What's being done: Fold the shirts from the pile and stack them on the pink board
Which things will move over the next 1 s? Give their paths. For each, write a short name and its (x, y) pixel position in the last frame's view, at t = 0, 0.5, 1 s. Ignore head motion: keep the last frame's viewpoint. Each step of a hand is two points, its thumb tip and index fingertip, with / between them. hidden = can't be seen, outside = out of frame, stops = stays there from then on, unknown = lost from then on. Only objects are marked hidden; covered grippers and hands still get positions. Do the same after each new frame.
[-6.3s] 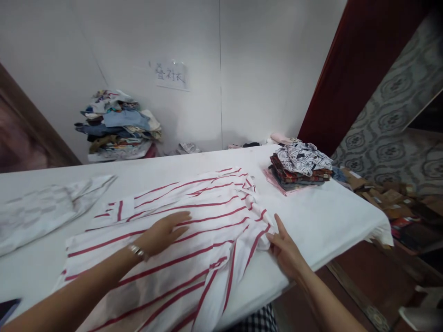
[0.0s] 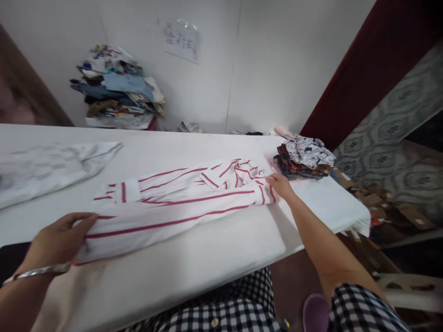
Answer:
white shirt with red stripes: (181, 205) (192, 203) (194, 195)
right hand: (266, 182)/(265, 186) (262, 186)/(265, 191) (268, 172)/(266, 174)

